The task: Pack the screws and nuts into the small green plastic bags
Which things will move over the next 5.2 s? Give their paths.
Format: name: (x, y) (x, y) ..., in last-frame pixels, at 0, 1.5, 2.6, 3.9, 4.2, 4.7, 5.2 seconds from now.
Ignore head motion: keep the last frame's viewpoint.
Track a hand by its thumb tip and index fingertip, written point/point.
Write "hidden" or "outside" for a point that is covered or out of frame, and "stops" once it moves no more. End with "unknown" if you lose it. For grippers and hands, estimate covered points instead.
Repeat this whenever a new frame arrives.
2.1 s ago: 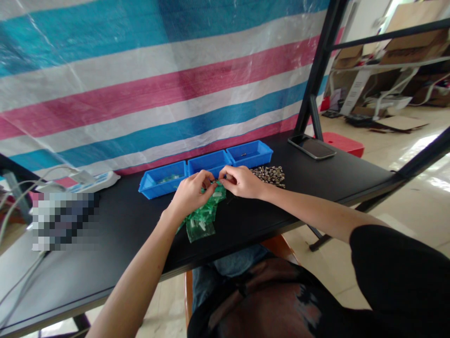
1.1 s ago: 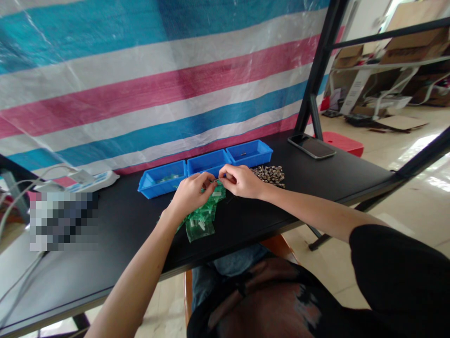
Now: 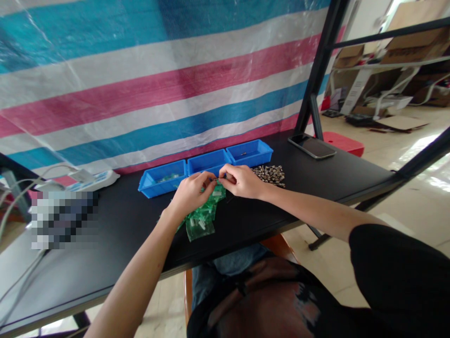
left hand: (215, 182)/(215, 180) (215, 181)/(216, 178) (216, 182)/(215, 178) (219, 185)/(218, 183) (218, 186)/(218, 184) (217, 188)/(218, 185) (202, 175)/(202, 174)
right hand: (221, 181)/(222, 179) (221, 180)/(220, 183) (259, 139)/(266, 135) (239, 165)/(237, 169) (238, 178)/(237, 179) (227, 189)/(225, 187) (214, 212)/(211, 207)

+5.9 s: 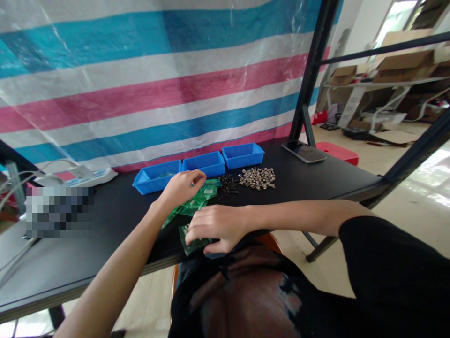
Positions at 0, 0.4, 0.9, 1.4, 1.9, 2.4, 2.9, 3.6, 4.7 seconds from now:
small green plastic bag: (193, 238) (210, 175) (212, 184) (207, 166) (206, 171) (205, 168) (204, 166) stops
left hand: (205, 179)/(206, 179) (206, 173)/(209, 179) (206, 175)/(205, 179) (208, 175)/(207, 166) (210, 179)/(208, 174) (209, 175)/(207, 180) (208, 173)/(204, 181) (205, 170)/(203, 176) (203, 167)/(202, 173)
right hand: (204, 253)/(189, 247) (217, 165)/(214, 165) (211, 177)/(210, 174) (211, 175)/(215, 159) (207, 183)/(209, 165) (210, 178)/(211, 172) (207, 176)/(212, 174) (210, 175)/(211, 174) (211, 175)/(211, 175)

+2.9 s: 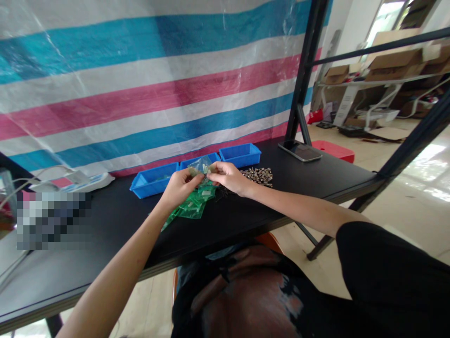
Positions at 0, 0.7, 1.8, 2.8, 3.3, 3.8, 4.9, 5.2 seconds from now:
right hand: (204, 178)/(209, 176) (207, 176)/(208, 175) (208, 176)/(207, 176) (204, 180)/(210, 181) (206, 177)/(208, 177) (203, 184)/(207, 183) (205, 188)/(210, 189) (204, 185)/(204, 183)

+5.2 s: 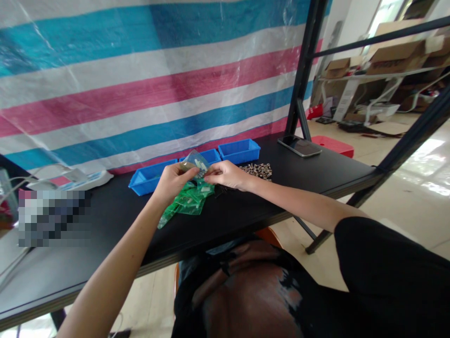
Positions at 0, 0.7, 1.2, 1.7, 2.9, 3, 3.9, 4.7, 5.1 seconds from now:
right hand: (203, 181)/(203, 179) (205, 172)/(206, 174) (207, 171)/(208, 174) (207, 172)/(209, 176) (206, 173)/(209, 177) (206, 173)/(209, 177) (205, 172)/(208, 176) (205, 174)/(206, 176) (201, 180)/(206, 179)

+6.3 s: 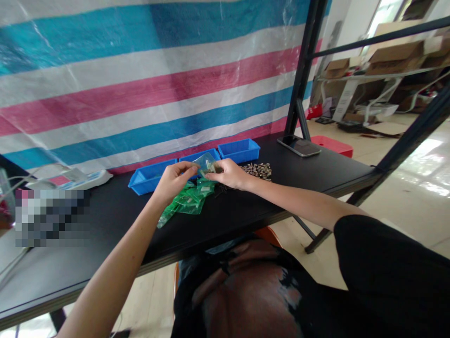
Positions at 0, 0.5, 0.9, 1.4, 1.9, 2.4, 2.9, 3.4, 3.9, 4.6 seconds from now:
small green plastic bag: (204, 164) (203, 166) (203, 166) (203, 168) (204, 172) (207, 165) (189, 160) (161, 172) hidden hidden
left hand: (198, 168)/(201, 169) (203, 174)/(202, 177) (202, 175)/(203, 176) (200, 178)/(203, 180) (202, 180)/(204, 182) (202, 178)/(202, 172) (183, 165)/(182, 167) (137, 156)/(134, 154) (157, 160)/(158, 160) (165, 164)/(166, 165)
right hand: (203, 177)/(207, 178) (203, 178)/(206, 177) (203, 177)/(207, 178) (204, 181)/(209, 181) (205, 182)/(212, 183) (206, 176)/(213, 179) (207, 170)/(205, 172) (206, 173)/(206, 176) (165, 233)/(170, 225) (166, 238)/(173, 230)

